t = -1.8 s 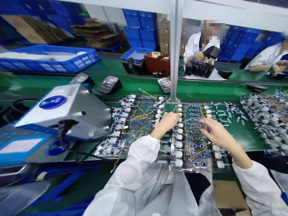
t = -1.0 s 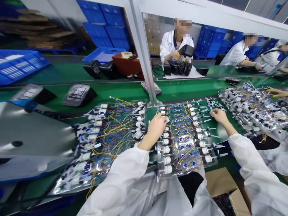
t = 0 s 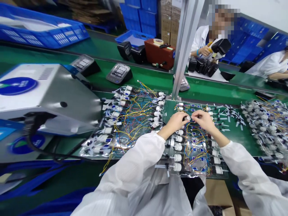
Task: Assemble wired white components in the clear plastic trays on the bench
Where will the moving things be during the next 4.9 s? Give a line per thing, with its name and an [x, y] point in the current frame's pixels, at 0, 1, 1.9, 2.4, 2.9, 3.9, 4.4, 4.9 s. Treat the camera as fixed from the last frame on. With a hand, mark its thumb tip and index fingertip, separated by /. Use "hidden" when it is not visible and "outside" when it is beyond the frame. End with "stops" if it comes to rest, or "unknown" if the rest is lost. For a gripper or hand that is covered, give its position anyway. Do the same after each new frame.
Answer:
white wired pump motor: [188, 118] [187, 119] [186, 119] [186, 118] [181, 127] stops
black connector with clear tubes: [194, 117] [192, 119] [191, 118] [190, 117] hidden hidden hidden [170, 128]
black connector with clear tubes: hidden hidden hidden hidden hidden [231, 117] [234, 128] [214, 121]
left hand: [189, 121]/[190, 117] [189, 121]/[189, 118] [188, 121]/[186, 119] [188, 120]/[187, 118] [179, 104]/[178, 101] [181, 116]/[176, 117] [181, 115]/[181, 116] [186, 117]/[187, 113]
right hand: [192, 116]/[192, 117] [191, 119]/[190, 119] [191, 118]/[190, 119] [190, 120]/[187, 118] [184, 118]/[183, 116] [230, 118]/[233, 121] [232, 127]/[236, 127] unknown

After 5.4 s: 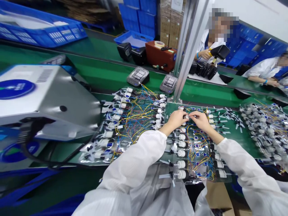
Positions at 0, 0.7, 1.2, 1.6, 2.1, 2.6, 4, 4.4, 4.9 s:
white wired pump motor: [185, 116] [186, 117] [186, 116] [185, 116] [186, 117] [185, 116] [183, 124] stops
black connector with clear tubes: [193, 116] [193, 116] [192, 116] [192, 115] [192, 114] [189, 114] hidden [172, 120] hidden
left hand: [188, 119]/[188, 116] [189, 118]/[188, 116] [188, 119]/[188, 116] [189, 119]/[187, 116] [189, 119]/[187, 116] [188, 119]/[187, 117] [184, 103]/[184, 102] [176, 110]/[178, 111] [177, 113]/[178, 113]
right hand: [191, 116]/[188, 117] [189, 116]/[189, 115] [189, 116]/[189, 116] [190, 116]/[188, 117] [189, 116]/[188, 115] [189, 117]/[187, 116] [186, 118]/[183, 115] [232, 115]/[231, 115] [236, 128]/[238, 131]

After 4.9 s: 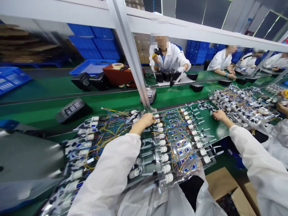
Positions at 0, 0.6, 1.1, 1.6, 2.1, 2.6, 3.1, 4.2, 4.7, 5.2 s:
white wired pump motor: [159, 125] [159, 125] [159, 125] [161, 122] [159, 120] [157, 121] [159, 119] [159, 116] stops
black connector with clear tubes: [212, 113] [216, 120] [209, 121] [211, 122] [209, 120] [201, 98] [164, 104] [164, 114] stops
left hand: [154, 122]/[155, 121] [157, 119]/[158, 118] [156, 114]/[160, 112] [163, 121]/[167, 121] [164, 121]/[162, 118] [163, 120]/[155, 119] [162, 118]/[162, 117] [161, 117]/[161, 113] stops
right hand: [211, 114]/[213, 116] [216, 118]/[217, 119] [208, 121]/[210, 119] [209, 122]/[212, 121] [206, 119]/[210, 120] [198, 97]/[199, 95] [161, 108]/[164, 108] [160, 115]/[161, 114] stops

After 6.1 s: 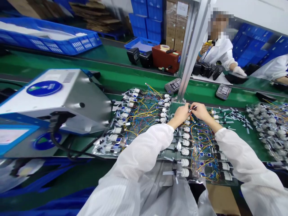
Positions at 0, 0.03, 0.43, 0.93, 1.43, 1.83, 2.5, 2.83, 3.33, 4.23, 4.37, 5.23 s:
white wired pump motor: [189, 108] [189, 108] [189, 108] [187, 114] [189, 117] stops
white wired pump motor: hidden hidden hidden hidden hidden [186, 110] [187, 109] [188, 108] [191, 107] stops
black connector with clear tubes: hidden hidden hidden hidden hidden hidden [244, 133] [240, 134] [246, 107] [199, 107] [199, 107] [196, 106]
right hand: [193, 110]/[190, 110] [193, 110]/[190, 110] [192, 110]/[188, 109] [193, 116]/[190, 110] [187, 113]/[185, 111] [224, 109]/[223, 108] [242, 128]/[244, 127] [239, 132]/[242, 132] [243, 105]/[240, 103] [194, 107]/[196, 107] [194, 107]/[196, 107] [196, 109]/[192, 108]

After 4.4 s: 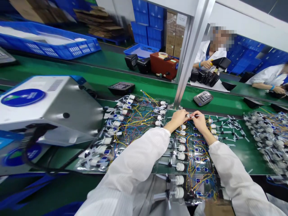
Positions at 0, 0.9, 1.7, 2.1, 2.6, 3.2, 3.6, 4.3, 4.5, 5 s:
white wired pump motor: [187, 115] [187, 114] [187, 116] [183, 111] [181, 112] [188, 115] stops
white wired pump motor with tubing: [179, 193] [179, 193] [179, 193] [179, 193] [179, 193] [179, 193] [179, 193] outside outside outside
black connector with clear tubes: [195, 116] [193, 114] [188, 115] [181, 108] [178, 108] [181, 113] stops
left hand: [190, 118]/[189, 116] [189, 117]/[188, 115] [188, 118]/[187, 118] [184, 113]/[183, 111] [184, 114]/[181, 109] [186, 121]/[185, 114] [172, 205]/[170, 212] outside outside outside
right hand: [190, 115]/[192, 116] [193, 118]/[188, 116] [191, 117]/[188, 116] [234, 148]/[229, 141] outside [199, 184]/[189, 192] [192, 193]/[188, 198] outside/[178, 209] [197, 215]/[180, 195] [191, 183]/[195, 172]

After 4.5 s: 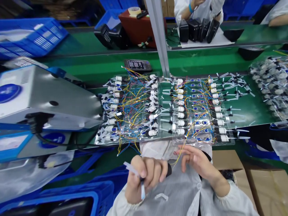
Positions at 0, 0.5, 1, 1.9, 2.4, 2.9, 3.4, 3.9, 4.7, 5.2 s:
white wired pump motor with tubing: [162, 170] [160, 164] [173, 150] [181, 126] [184, 131] [179, 127] [167, 156] [141, 176] [148, 151] [164, 141]
left hand: [132, 178]/[142, 179] [134, 173]/[146, 174] [171, 146]/[168, 149] [186, 121]/[185, 126] [190, 129]/[198, 124] [183, 119]/[185, 118] [140, 139]/[145, 150] [86, 160]/[106, 169] [90, 158]/[116, 158] [141, 137]/[149, 147]
right hand: [192, 158]/[179, 147] [187, 138]/[190, 129] [188, 125]/[185, 125] [199, 129]/[198, 127] [193, 129]/[194, 120] [208, 125]/[208, 124] [207, 127]/[204, 123] [210, 126]/[210, 122] [246, 126]/[241, 121] [270, 125]/[270, 126]

